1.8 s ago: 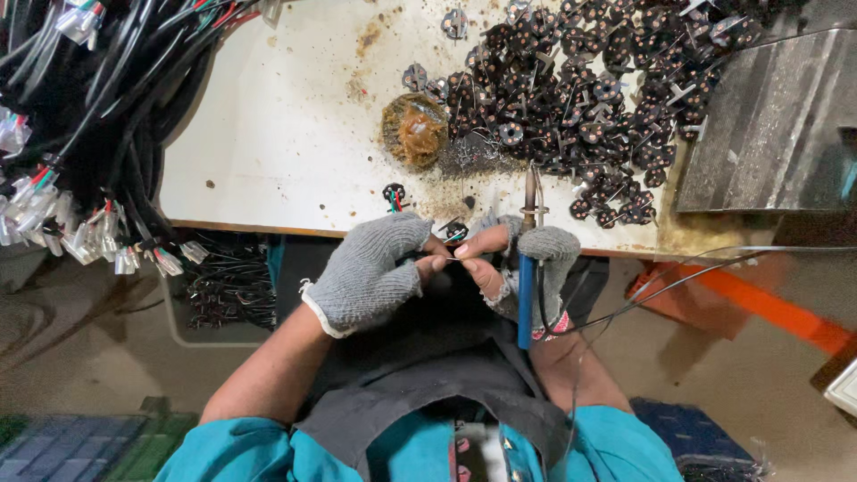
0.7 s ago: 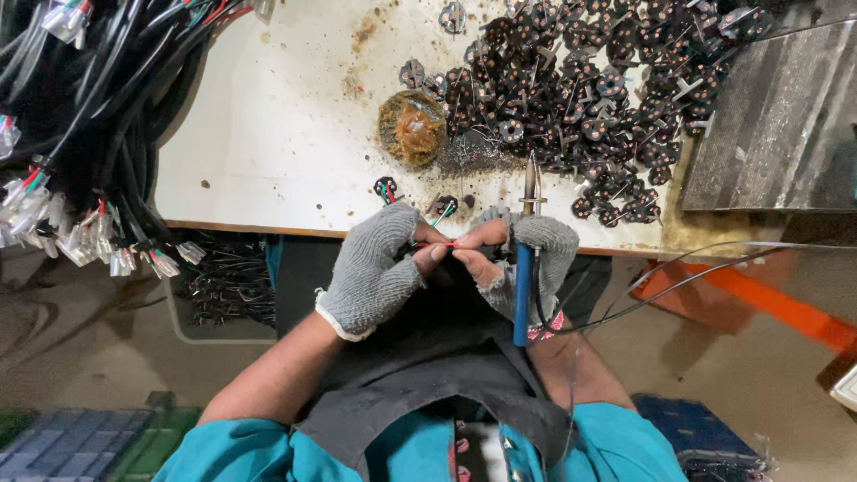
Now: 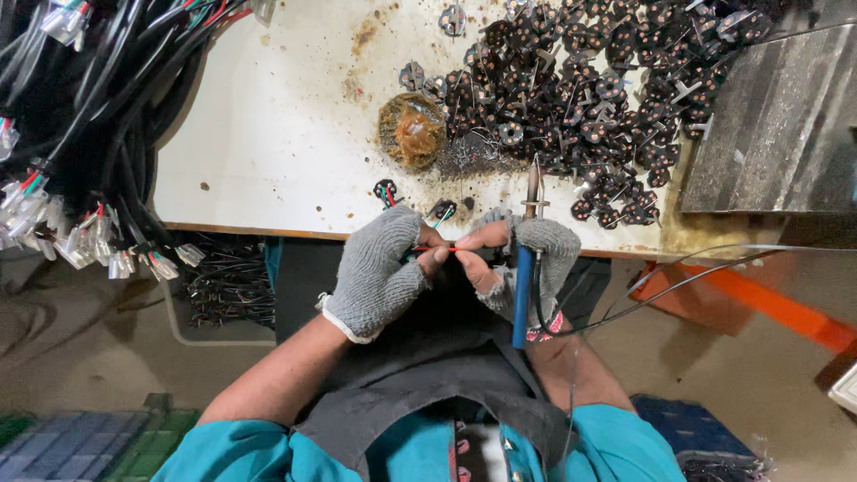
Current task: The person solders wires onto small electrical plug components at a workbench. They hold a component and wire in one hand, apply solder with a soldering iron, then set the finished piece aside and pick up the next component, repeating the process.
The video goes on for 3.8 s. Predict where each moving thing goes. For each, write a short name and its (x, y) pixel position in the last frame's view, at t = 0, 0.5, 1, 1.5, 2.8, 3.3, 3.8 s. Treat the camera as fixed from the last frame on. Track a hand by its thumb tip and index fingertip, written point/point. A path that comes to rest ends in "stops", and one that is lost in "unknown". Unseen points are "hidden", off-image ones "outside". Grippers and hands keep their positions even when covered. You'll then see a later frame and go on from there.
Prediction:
blue-handled soldering iron: (526, 254) (518, 262) (518, 252) (518, 256) (516, 232) stops
black cable with round plugs attached: (426, 245) (430, 247) (428, 242) (426, 245) (348, 151) stops
left hand: (443, 256)/(434, 252) (441, 255)/(431, 253) (439, 248)/(432, 250) (442, 258)/(433, 251) (372, 155)/(357, 151) (368, 158)/(355, 153) (375, 154)/(359, 153)
right hand: (456, 251)/(465, 244) (461, 252)/(467, 253) (448, 263)/(463, 242) (457, 248)/(474, 244) (462, 212)/(474, 209) (462, 213)/(477, 214) (461, 215)/(471, 210)

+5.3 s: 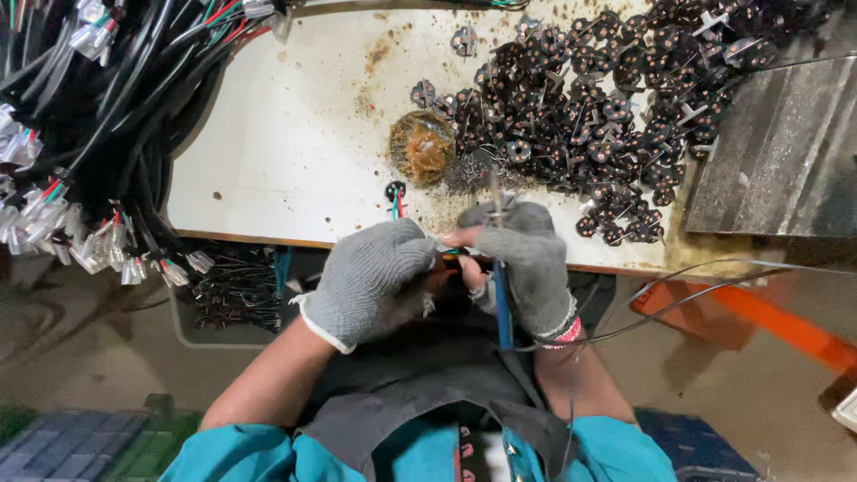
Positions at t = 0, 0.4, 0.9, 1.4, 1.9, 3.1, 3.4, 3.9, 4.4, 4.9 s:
blue-handled soldering iron: (501, 270) (499, 257) (494, 261) (508, 290) (499, 296) (497, 296) (501, 301) (487, 301) (491, 304) (497, 302)
black cable with round plugs attached: (435, 250) (430, 231) (431, 229) (430, 227) stops
left hand: (431, 287)/(426, 271) (439, 241)/(430, 236) (439, 238)/(430, 236) (442, 235)/(426, 240) (438, 233)/(422, 239) stops
right hand: (460, 256)/(454, 240) (451, 242)/(463, 220) (451, 242)/(463, 225) (471, 301)/(484, 250) (472, 286)/(473, 264) (471, 285)/(472, 262) (477, 295)/(476, 273) (467, 295)/(461, 281) (471, 293)/(465, 279) (476, 288)/(476, 273)

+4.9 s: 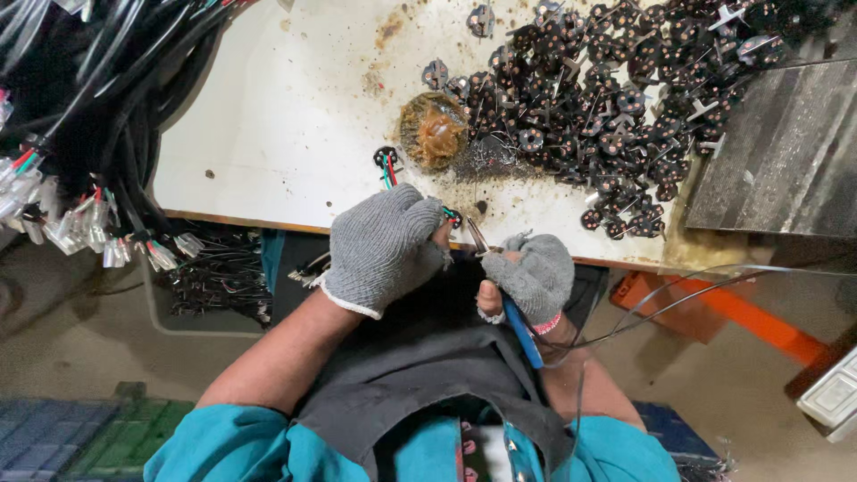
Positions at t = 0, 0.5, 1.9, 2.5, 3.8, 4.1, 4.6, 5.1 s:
blue-handled soldering iron: (505, 293) (595, 286) (507, 253) (498, 263) (521, 266) (520, 267) (559, 255) (531, 272)
black cable with round plugs attached: (437, 216) (434, 214) (438, 215) (438, 219) (464, 258) (465, 274) (427, 273) hidden
left hand: (449, 225)/(428, 230) (447, 221)/(426, 229) (446, 227)/(430, 230) (445, 228)/(431, 230) (473, 313)/(469, 295) (450, 292)/(475, 278) (393, 295)/(401, 268) unknown
right hand: (483, 279)/(484, 264) (578, 294)/(595, 231) (484, 223)/(486, 210) (476, 239)/(465, 236) (474, 269)/(468, 219) (471, 277)/(477, 253) (491, 256)/(501, 230) (502, 246)/(497, 237)

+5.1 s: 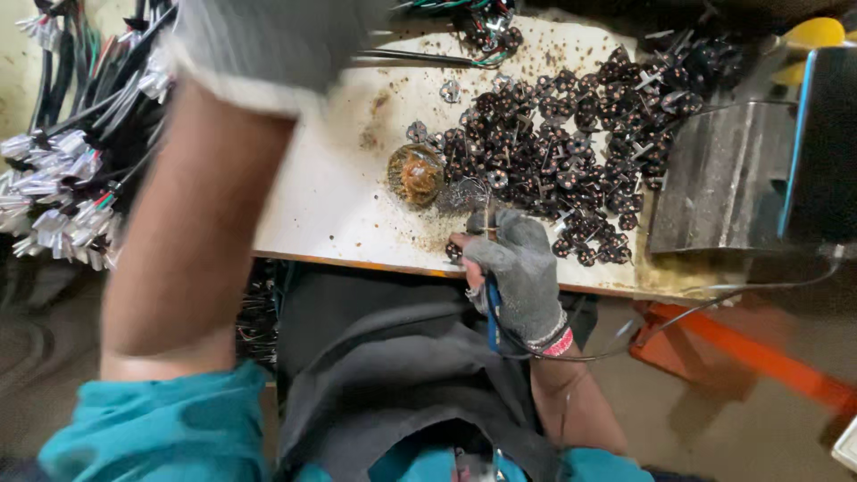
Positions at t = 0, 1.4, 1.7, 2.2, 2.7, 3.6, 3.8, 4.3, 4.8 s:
blue-handled soldering iron: (490, 278) (534, 284) (518, 306) (514, 333) (518, 328) (508, 317) (509, 306) (491, 265) (484, 267)
black cable with coloured wire ends: hidden (425, 286) (424, 312) (442, 329) (426, 326) (415, 316) (394, 306) (369, 190) (375, 191)
right hand: (466, 259)/(459, 249) (458, 285)/(465, 265) (453, 307)/(459, 296) (449, 328)/(454, 323) (456, 320)/(458, 317) (450, 314)/(455, 311) (449, 295)/(456, 288) (457, 250)/(464, 243) (450, 256)/(459, 249)

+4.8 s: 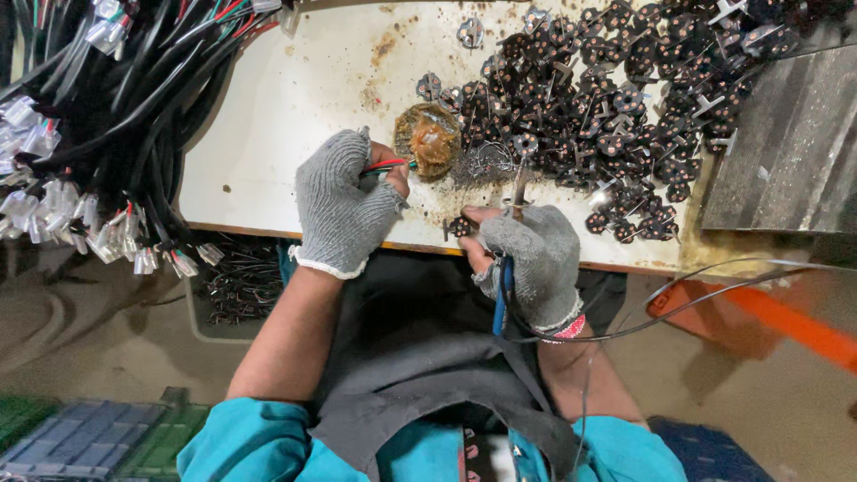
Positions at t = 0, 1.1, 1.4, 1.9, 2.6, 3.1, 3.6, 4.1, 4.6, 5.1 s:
blue-handled soldering iron: (509, 254) (520, 292) (515, 300) (510, 297) (507, 297) (499, 303) stops
black cable with coloured wire ends: (379, 166) (435, 234) (432, 235) stops
left hand: (399, 174)/(389, 171) (441, 238)/(433, 233) (443, 240)/(432, 231) (440, 243)/(425, 233) stops
right hand: (468, 241)/(479, 233) (481, 288)/(499, 258) (481, 282)/(489, 266) (476, 285)/(486, 260) (470, 285)/(477, 264) (466, 288)/(465, 268) stops

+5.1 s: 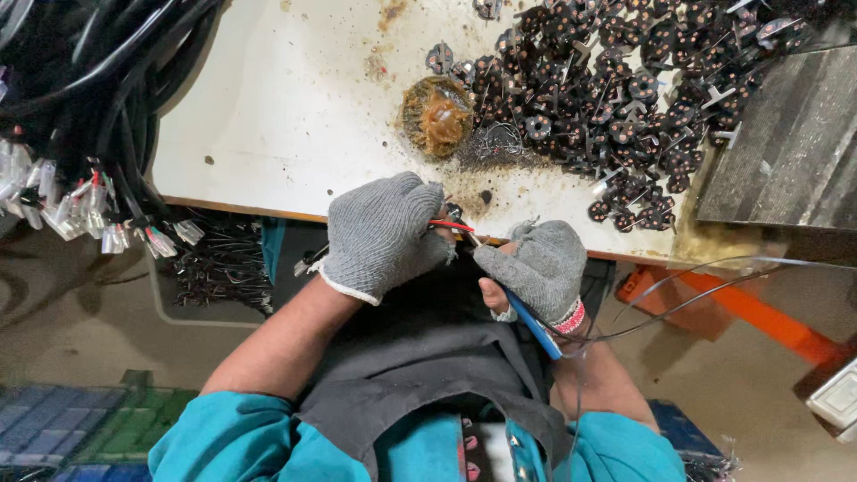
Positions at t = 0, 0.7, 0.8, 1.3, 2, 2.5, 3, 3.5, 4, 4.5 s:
blue-handled soldering iron: (512, 293) (511, 273) (529, 266) (517, 236) (528, 238) (545, 242) (536, 263) (538, 231) (540, 230) (539, 237)
black cable with coloured wire ends: (435, 222) (435, 223) (435, 222) (434, 222) (439, 225) (442, 228) (437, 236) (374, 139) (379, 138) (375, 144)
round black plug component: (451, 213) (451, 211) (451, 211) (446, 208) (452, 212) (464, 201) (454, 198) (377, 81) (384, 86) (380, 89)
left hand: (447, 232)/(428, 215) (445, 234)/(428, 215) (444, 232)/(430, 214) (449, 231)/(426, 216) (449, 230)/(433, 212) (455, 237)/(447, 231) (463, 246)/(448, 241) (398, 144)/(382, 143) (403, 138)/(387, 137) (402, 148)/(384, 149)
right hand: (479, 277)/(480, 260) (478, 269)/(495, 247) (483, 269)/(496, 242) (475, 235)/(483, 209) (463, 231)/(479, 229) (470, 236)/(495, 222) (476, 244)/(487, 243) (493, 202)/(503, 194) (495, 203)/(505, 197) (492, 213)/(505, 206)

